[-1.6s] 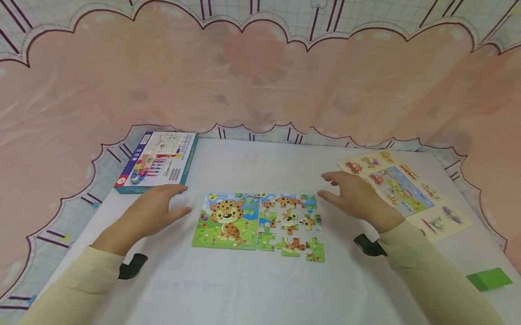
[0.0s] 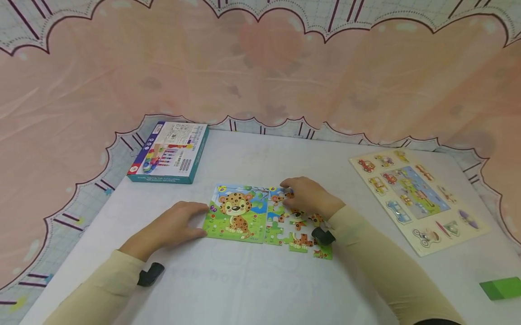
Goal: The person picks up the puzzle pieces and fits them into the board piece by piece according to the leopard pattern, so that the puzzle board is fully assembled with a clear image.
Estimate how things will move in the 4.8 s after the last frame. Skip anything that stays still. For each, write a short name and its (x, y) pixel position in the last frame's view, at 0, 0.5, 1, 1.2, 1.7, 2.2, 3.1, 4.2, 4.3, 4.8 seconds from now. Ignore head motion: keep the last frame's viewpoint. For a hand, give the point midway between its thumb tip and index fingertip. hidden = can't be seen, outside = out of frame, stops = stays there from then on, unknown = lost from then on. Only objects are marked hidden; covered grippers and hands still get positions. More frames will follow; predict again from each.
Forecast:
puzzle piece with yellow bird: (277, 196) (276, 195) (276, 194) (276, 195) (276, 193) (266, 192) (246, 193) (234, 192) (233, 193) (230, 192)
right hand: (276, 193) (274, 192) (274, 192) (273, 192) (275, 189) (265, 188) (244, 192) (234, 189) stops

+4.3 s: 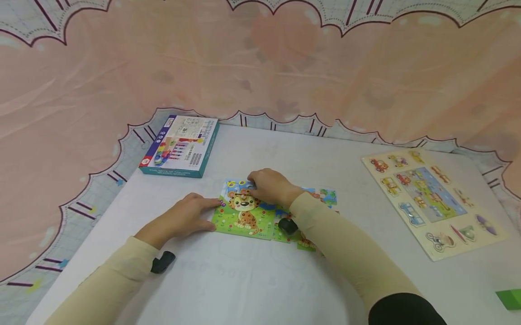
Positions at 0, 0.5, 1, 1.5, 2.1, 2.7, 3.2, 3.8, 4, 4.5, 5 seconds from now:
puzzle piece with yellow bird: (243, 189) (239, 188) (236, 188) stops
right hand: (243, 185) (240, 185) (237, 186) (233, 187) (232, 186) (232, 186) (236, 186) (255, 186) (264, 186) (284, 188) (298, 190)

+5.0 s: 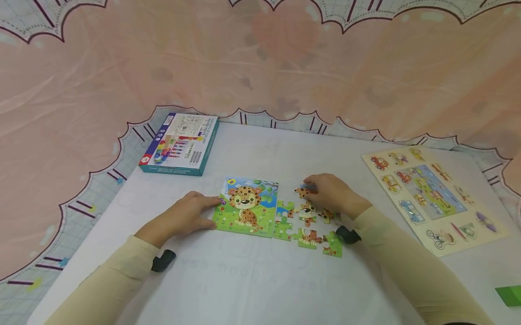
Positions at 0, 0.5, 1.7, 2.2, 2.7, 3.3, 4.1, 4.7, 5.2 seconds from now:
puzzle piece with leopard forehead: (304, 192) (306, 192) (306, 192) (302, 189) (292, 188) (278, 189) (261, 190) (256, 190) (252, 189)
right hand: (299, 189) (305, 190) (305, 190) (302, 187) (291, 186) (278, 187) (261, 189) (256, 190) (252, 189)

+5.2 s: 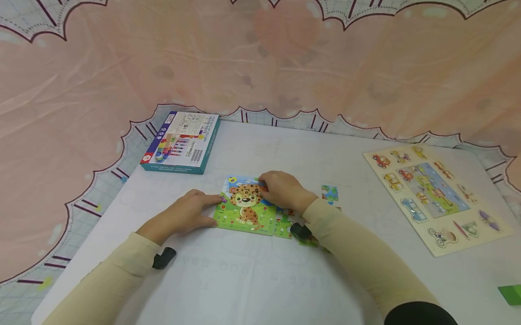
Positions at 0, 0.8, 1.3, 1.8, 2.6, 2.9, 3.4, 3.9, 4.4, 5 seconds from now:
right hand: (253, 188) (250, 188) (248, 187) (248, 187) (247, 188) (246, 188) (257, 179) (283, 175) (302, 178) (319, 187)

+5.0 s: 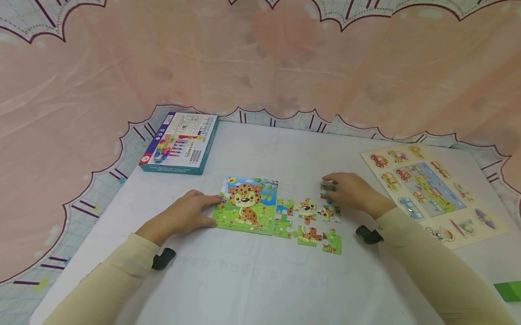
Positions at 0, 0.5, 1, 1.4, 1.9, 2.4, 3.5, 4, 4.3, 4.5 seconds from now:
puzzle piece with sky and leaves: (327, 190) (327, 192) (327, 191) (327, 190) (317, 187) (299, 186) (280, 187) (272, 187) stops
right hand: (317, 187) (324, 191) (323, 190) (323, 190) (313, 186) (295, 184) (276, 187) (268, 187) (265, 187) (264, 188)

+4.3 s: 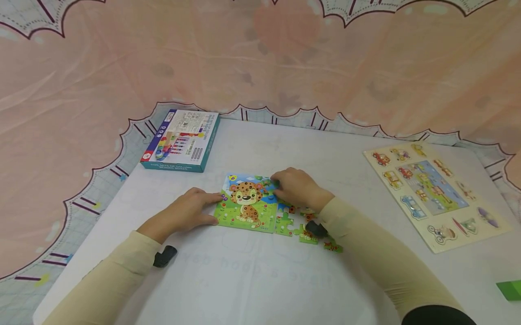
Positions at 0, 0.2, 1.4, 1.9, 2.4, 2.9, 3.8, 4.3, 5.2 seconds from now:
right hand: (267, 185) (265, 186) (261, 186) (260, 185) (260, 187) (260, 187) (277, 187) (285, 199) (284, 201)

